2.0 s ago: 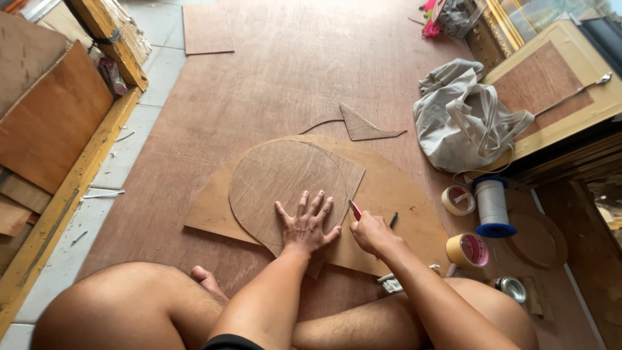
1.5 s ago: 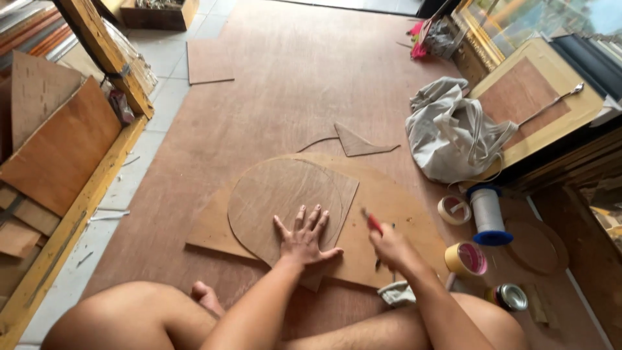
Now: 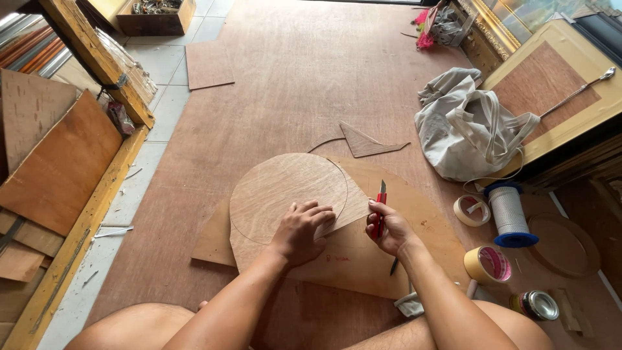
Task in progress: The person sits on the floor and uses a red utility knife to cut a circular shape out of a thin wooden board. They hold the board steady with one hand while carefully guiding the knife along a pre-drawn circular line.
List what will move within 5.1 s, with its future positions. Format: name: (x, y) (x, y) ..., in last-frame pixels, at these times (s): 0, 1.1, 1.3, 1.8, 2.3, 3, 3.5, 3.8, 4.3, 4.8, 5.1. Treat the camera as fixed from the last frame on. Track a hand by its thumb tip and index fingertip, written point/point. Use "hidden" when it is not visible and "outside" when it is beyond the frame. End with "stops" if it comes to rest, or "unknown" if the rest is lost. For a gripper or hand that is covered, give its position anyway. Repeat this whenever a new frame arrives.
red utility knife: (381, 203) (386, 197) (397, 197) (362, 201) (359, 195) (360, 213) (354, 208) (355, 219) (397, 206) (364, 202) (382, 197)
round plywood board: (292, 204) (293, 204) (292, 204) (298, 211) (297, 212) (298, 214) (292, 215) (289, 215) (279, 215) (276, 215) (277, 211)
left hand: (323, 242)/(334, 217) (324, 246)/(336, 225) (323, 251)/(336, 226) (340, 259)/(340, 230) (340, 256)/(334, 223) (338, 254)/(335, 224) (340, 249)/(331, 221) (340, 242)/(329, 215) (317, 261)/(316, 225) (338, 255)/(334, 221) (341, 255)/(334, 215)
right hand: (366, 201)/(372, 203) (363, 203)/(371, 207) (382, 200)/(384, 205) (356, 208)/(360, 208) (360, 204)/(368, 204) (354, 226)/(365, 229) (352, 222)/(362, 228) (348, 231)/(359, 237) (391, 216)/(390, 220) (351, 223)/(371, 217) (363, 212)/(376, 212)

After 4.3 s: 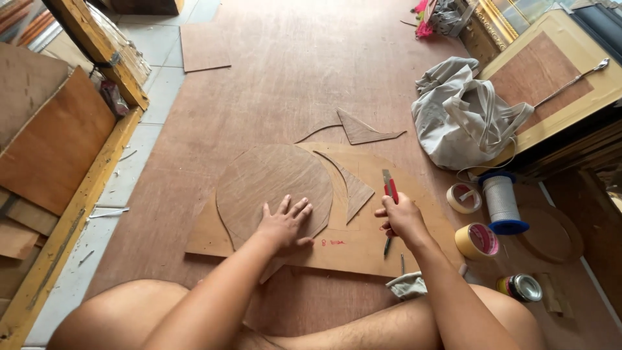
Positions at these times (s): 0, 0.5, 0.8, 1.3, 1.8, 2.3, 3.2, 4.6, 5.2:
red utility knife: (391, 190) (358, 186) (376, 182) (391, 182) (382, 184) (381, 183) (375, 177) (353, 185) (350, 180)
round plywood board: (275, 198) (272, 198) (273, 193) (274, 194) (276, 191) (289, 196) (285, 199) (289, 194) (289, 195)
triangular plywood offcut: (356, 191) (353, 188) (348, 194) (366, 125) stops
left hand: (312, 243)/(311, 208) (332, 237)/(329, 204) (335, 237)/(329, 198) (332, 237)/(326, 197) (308, 226)/(291, 178) (327, 238)/(323, 191) (327, 229)/(315, 190) (331, 271)/(337, 215) (331, 266)/(338, 216)
right hand: (385, 200)/(384, 204) (345, 207)/(365, 201) (358, 196)/(370, 197) (379, 170)/(374, 175) (366, 182)/(371, 187) (366, 184)/(371, 188) (361, 183)/(364, 185) (352, 192)/(355, 195) (349, 191)/(352, 197)

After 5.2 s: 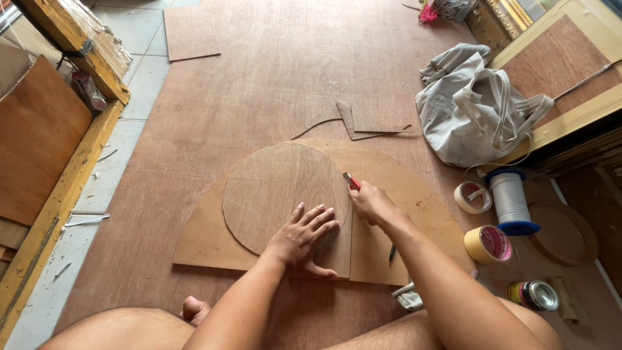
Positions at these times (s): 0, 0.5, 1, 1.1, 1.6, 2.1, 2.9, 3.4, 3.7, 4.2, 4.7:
red utility knife: (353, 183) (353, 188) (356, 198) (357, 199) (345, 186) (348, 193) (340, 187) (344, 196) (343, 185) (346, 195) (353, 188)
round plywood board: (286, 199) (286, 201) (286, 202) (287, 203) (279, 202) stops
left hand: (332, 277)/(339, 222) (332, 277)/(336, 228) (333, 279)/(337, 229) (333, 280)/(337, 230) (339, 262)/(329, 216) (341, 265)/(328, 218) (347, 255)/(322, 212) (346, 257)/(324, 212) (339, 249)/(328, 210) (342, 249)/(328, 211) (337, 251)/(328, 213)
right hand: (352, 195)/(355, 201) (352, 202)/(359, 205) (357, 211)/(362, 215) (358, 211)/(363, 217) (350, 195)/(355, 195) (349, 209)/(356, 211) (340, 199)/(347, 201) (348, 207)/(353, 207) (347, 195)/(352, 197) (344, 208)/(351, 209) (349, 200)/(358, 204)

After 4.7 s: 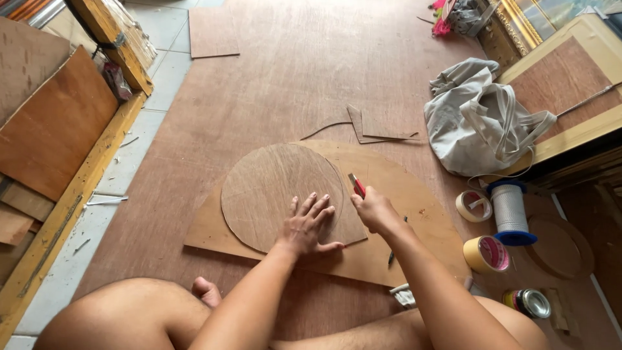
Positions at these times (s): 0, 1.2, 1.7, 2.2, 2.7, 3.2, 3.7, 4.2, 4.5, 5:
red utility knife: (358, 187) (348, 194) (348, 194) (346, 193) (349, 200) (350, 194) stops
right hand: (353, 197)/(361, 202) (347, 205)/(354, 208) (346, 205)/(353, 208) (344, 196)/(358, 206) (345, 210)/(358, 213) (349, 206)/(354, 210) (348, 205)/(354, 208) (348, 207)/(355, 210) (341, 208)/(348, 215) (345, 200)/(358, 208)

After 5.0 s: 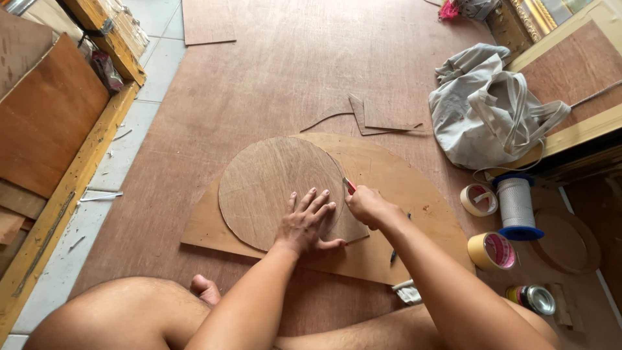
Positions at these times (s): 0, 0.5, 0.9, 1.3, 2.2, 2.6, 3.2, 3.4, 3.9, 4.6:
red utility knife: (350, 187) (350, 195) (350, 185) (350, 186) (378, 192) (380, 181) (370, 177) (365, 177) stops
round plywood board: (282, 194) (282, 195) (282, 196) (283, 195) (286, 195) (292, 192) (290, 192) (289, 192) (290, 191) (266, 182)
left hand: (339, 243)/(333, 205) (339, 243)/(333, 206) (339, 240)/(335, 203) (340, 237)/(335, 206) (344, 231)/(336, 195) (346, 193)/(334, 208) (341, 209)/(334, 182) (341, 209)/(334, 182) (342, 210)/(333, 182) (312, 211)/(300, 195)
right hand: (347, 196)/(360, 202) (345, 207)/(355, 209) (344, 196)/(359, 199) (345, 192)/(358, 195) (365, 197)/(371, 195) (369, 184)/(371, 183) (360, 183)/(363, 182) (357, 185)/(361, 184) stops

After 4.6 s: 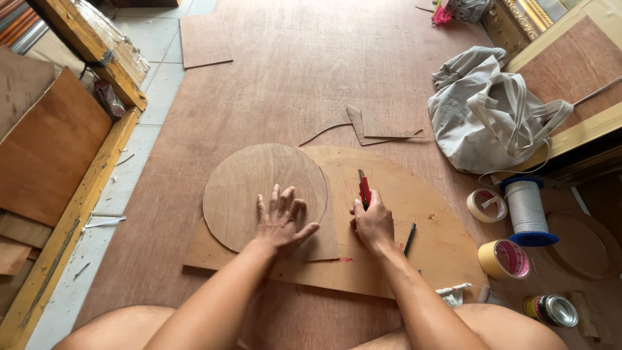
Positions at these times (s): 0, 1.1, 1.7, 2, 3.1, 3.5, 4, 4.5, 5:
red utility knife: (364, 190) (350, 197) stops
left hand: (315, 225)/(302, 210) (326, 263)/(323, 211) (326, 263)/(323, 211) (326, 263)/(323, 211) (326, 263)/(323, 211) stops
right hand: (358, 201)/(361, 198) (345, 206)/(345, 206) (346, 206)/(344, 209) (345, 207)/(345, 209) (343, 207)/(344, 208) (343, 207)/(343, 208) (344, 207)/(343, 208) (344, 208)/(344, 209) (347, 204)/(346, 207)

